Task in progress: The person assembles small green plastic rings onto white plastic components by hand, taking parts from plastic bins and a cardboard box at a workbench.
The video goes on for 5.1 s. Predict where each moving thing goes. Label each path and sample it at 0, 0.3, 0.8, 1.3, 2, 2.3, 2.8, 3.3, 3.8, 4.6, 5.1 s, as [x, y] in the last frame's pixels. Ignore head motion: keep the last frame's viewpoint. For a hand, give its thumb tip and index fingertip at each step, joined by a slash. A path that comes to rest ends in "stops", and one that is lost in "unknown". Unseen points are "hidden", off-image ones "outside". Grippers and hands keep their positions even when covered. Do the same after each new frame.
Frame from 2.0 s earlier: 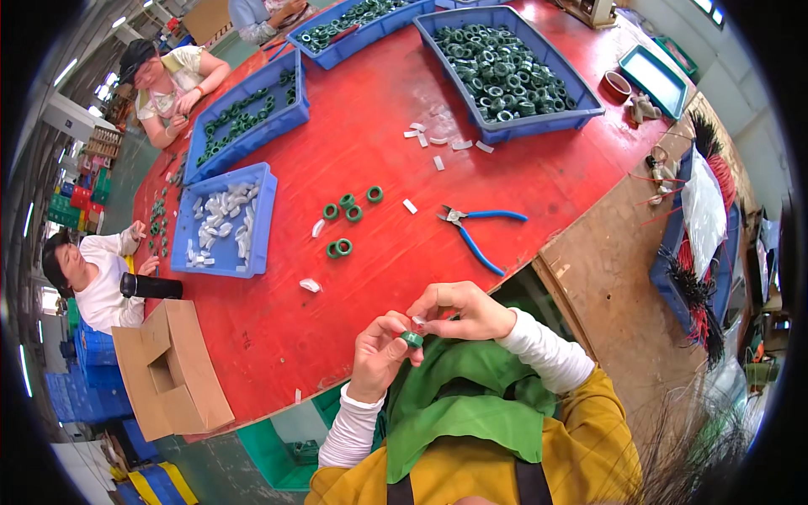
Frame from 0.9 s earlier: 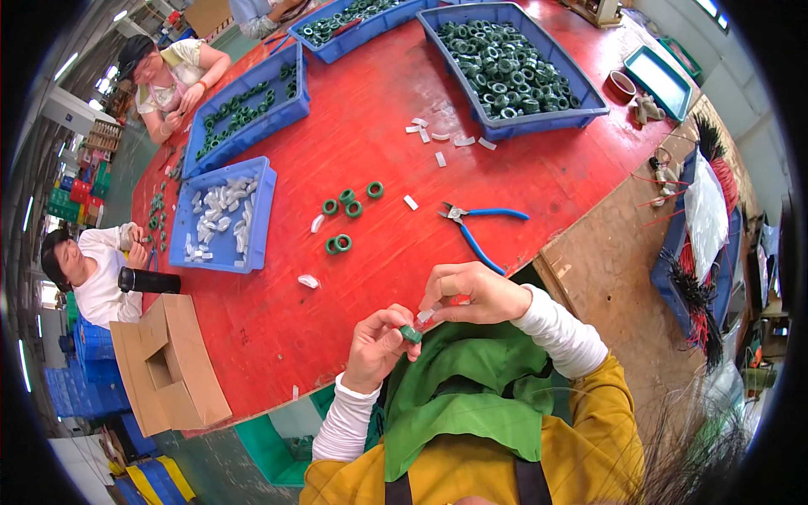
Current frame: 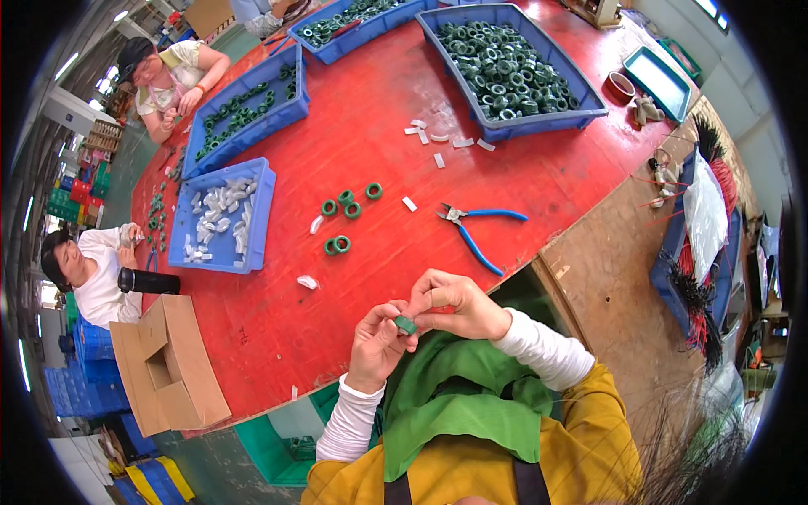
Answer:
green plastic ring: [405, 324] [399, 316] [407, 305] [401, 288] [411, 301] [414, 307] [420, 318] [416, 317] [410, 310] [408, 301] [415, 295]
white plastic strip: [405, 314] [396, 326] [413, 318] [408, 301] [433, 291] [431, 270] [420, 283] [411, 291] [407, 315] [407, 318] [425, 320]
left hand: [389, 325]/[400, 314] [382, 315]/[390, 304] [397, 312]/[400, 302] [394, 293]/[395, 287] [403, 302]/[406, 291] [411, 310]/[410, 302] [414, 324]/[412, 304] [415, 325]/[419, 310] [402, 313]/[409, 300] [400, 303]/[410, 294] [397, 292]/[404, 286]
right hand: [421, 322]/[414, 314] [430, 322]/[414, 290] [421, 322]/[420, 309] [423, 333]/[418, 327] [433, 292]/[438, 282] [431, 275]/[437, 268] [419, 288]/[422, 288] [417, 296]/[418, 282] [424, 308]/[417, 298] [430, 325]/[419, 313] [427, 326]/[434, 317]

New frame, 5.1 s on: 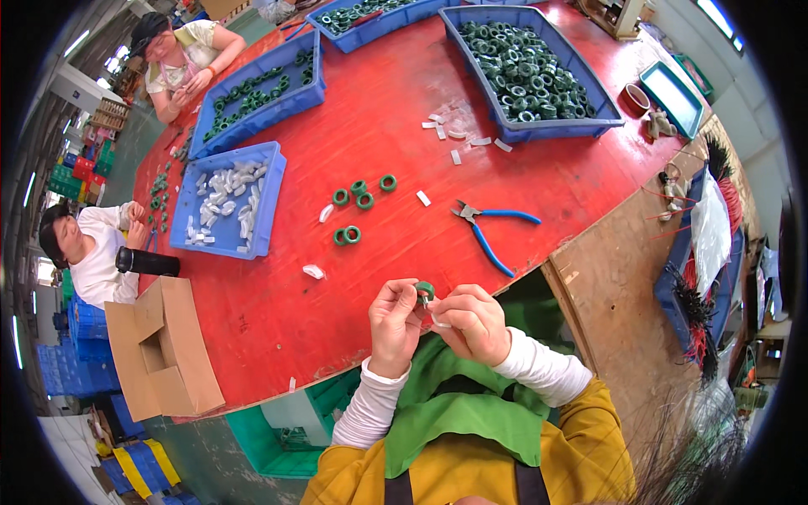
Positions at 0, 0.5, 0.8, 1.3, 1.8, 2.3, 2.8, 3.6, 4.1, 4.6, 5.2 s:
green plastic ring: [424, 292] [428, 305] [432, 314] [434, 315] [422, 307] [420, 302] [424, 296] [434, 312] [434, 312] [433, 305] [424, 304]
white plastic strip: [436, 317] [455, 270] [439, 273] [427, 287] [420, 313] [419, 310] [433, 317] [443, 273] [434, 283] [431, 290] [425, 316]
left hand: [406, 287]/[414, 281] [424, 306]/[423, 301] [427, 316]/[429, 309] [426, 318]/[436, 304] [411, 306]/[424, 294] [408, 302]/[418, 289] [411, 293]/[419, 286] [430, 314]/[431, 304] [430, 315]/[438, 303] [424, 306]/[434, 295] [412, 306]/[423, 293]
right hand: [436, 323]/[445, 315] [452, 277]/[458, 272] [436, 280]/[440, 275] [435, 291]/[438, 282] [435, 307]/[429, 299] [442, 311]/[443, 294] [442, 322]/[446, 319] [444, 268]/[451, 270] [434, 285]/[438, 280] [438, 286]/[437, 283] [436, 315]/[435, 305]

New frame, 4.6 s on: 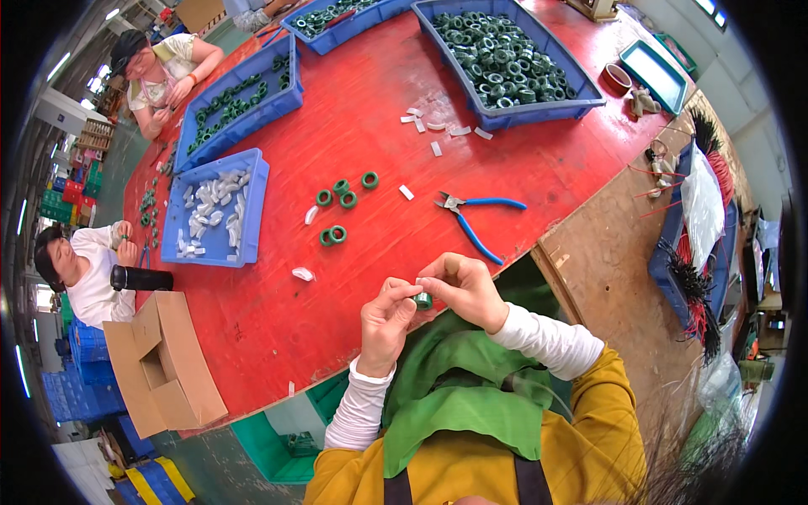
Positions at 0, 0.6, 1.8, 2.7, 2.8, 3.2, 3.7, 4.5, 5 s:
green plastic ring: [423, 299] [414, 299] [432, 288] [435, 315] [436, 315] [430, 308] [425, 298] [424, 291] [425, 290]
white plastic strip: [419, 284] [415, 311] [442, 302] [433, 279] [434, 276] [429, 283] [426, 311] [424, 308] [436, 302]
left hand: [414, 301]/[423, 289] [402, 301]/[411, 288] [420, 288]/[424, 279] [431, 319]/[437, 311] [427, 314]/[435, 306] [424, 311]/[434, 301] [416, 300]/[426, 287] [411, 292]/[417, 280] [413, 290]/[417, 283]
right hand: [426, 280]/[425, 277] [427, 309]/[424, 299] [448, 310]/[460, 302] [431, 279]/[438, 280] [429, 280]/[436, 282] [432, 286]/[435, 281] [438, 301]/[435, 291] [436, 315]/[436, 304] [445, 306]/[450, 303]

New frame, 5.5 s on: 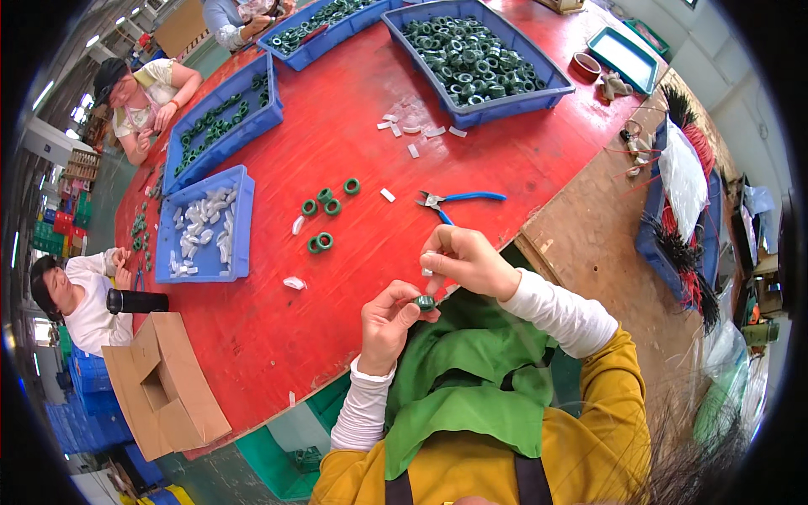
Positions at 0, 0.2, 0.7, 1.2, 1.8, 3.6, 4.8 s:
white plastic strip: [428, 266] [425, 278] [423, 281] [421, 298] [425, 302] [435, 278] [425, 300]
left hand: [418, 305]/[423, 296] [422, 314]/[427, 305] [425, 316]/[432, 303] [413, 304]/[420, 290] [410, 295]/[418, 282] [419, 306]/[427, 289] [409, 293]/[416, 280]
right hand: [428, 258]/[434, 260] [422, 272]/[427, 277] [423, 282]/[427, 280] [432, 298]/[423, 292] [429, 311]/[426, 286] [433, 285]/[434, 273] [436, 304]/[443, 284]

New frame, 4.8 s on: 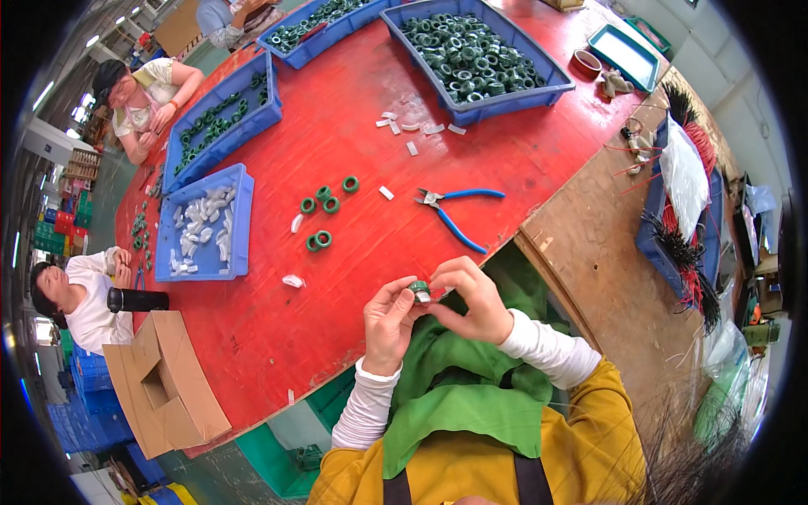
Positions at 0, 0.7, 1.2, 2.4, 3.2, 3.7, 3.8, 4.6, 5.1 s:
green plastic ring: [419, 289] [417, 281] [425, 293] [436, 301] [435, 297] [430, 273] [432, 273] [438, 271] [443, 281]
white plastic strip: [423, 298] [422, 305] [444, 257] [432, 268] [431, 293] [432, 280] [434, 280] [454, 289] [462, 297]
left hand: [407, 291]/[415, 278] [405, 282]/[409, 275] [421, 294]/[423, 285] [432, 303]/[440, 293] [424, 295]/[436, 284] [421, 277]/[428, 263] [421, 274]/[427, 261] [425, 272]/[429, 261] [435, 283]/[433, 274]
right hand: [434, 302]/[441, 282] [432, 314]/[440, 309] [445, 260]/[453, 254] [434, 271]/[439, 268] [442, 285]/[436, 284] [445, 277]/[447, 266] [447, 275]/[447, 257] [451, 293]/[458, 283] [462, 307]/[466, 299]

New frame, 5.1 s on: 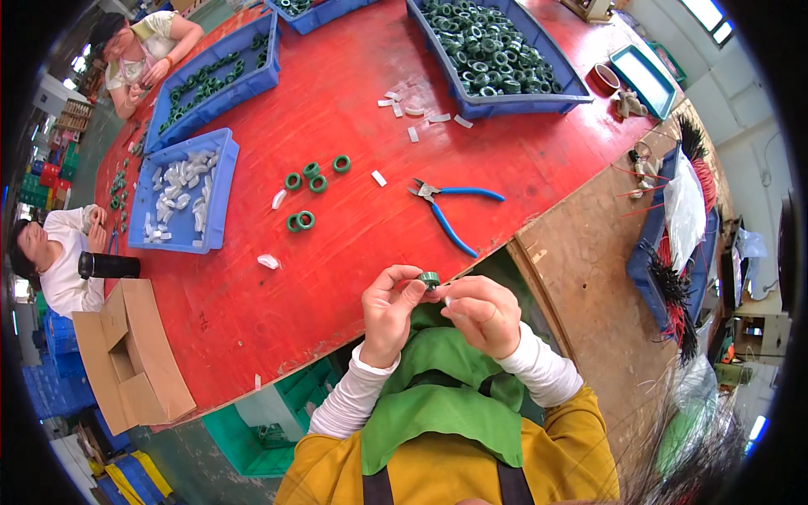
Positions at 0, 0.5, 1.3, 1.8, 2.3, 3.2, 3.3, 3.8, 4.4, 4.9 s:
green plastic ring: [429, 280] [435, 302] [429, 302] [422, 288] [421, 283] [425, 292] [424, 295] [426, 304] [420, 296] [411, 281]
white plastic strip: [448, 302] [446, 269] [425, 286] [422, 295] [420, 295] [444, 254] [436, 256] [423, 268] [418, 288] [414, 289]
left hand: [421, 281]/[419, 271] [427, 302]/[431, 294] [421, 302]/[430, 288] [412, 288]/[422, 276] [412, 285]/[422, 274] [417, 292]/[423, 283] [418, 295]/[423, 288] [419, 300]/[429, 286] [411, 293]/[422, 284] [398, 280]/[409, 269]
right hand: [447, 312]/[453, 306] [447, 275]/[453, 265] [434, 287]/[422, 280] [432, 289]/[431, 274] [436, 307]/[432, 298] [446, 253]/[448, 252] [440, 249]/[443, 250] [423, 271]/[426, 268] [426, 281]/[419, 274] [432, 295]/[434, 273]

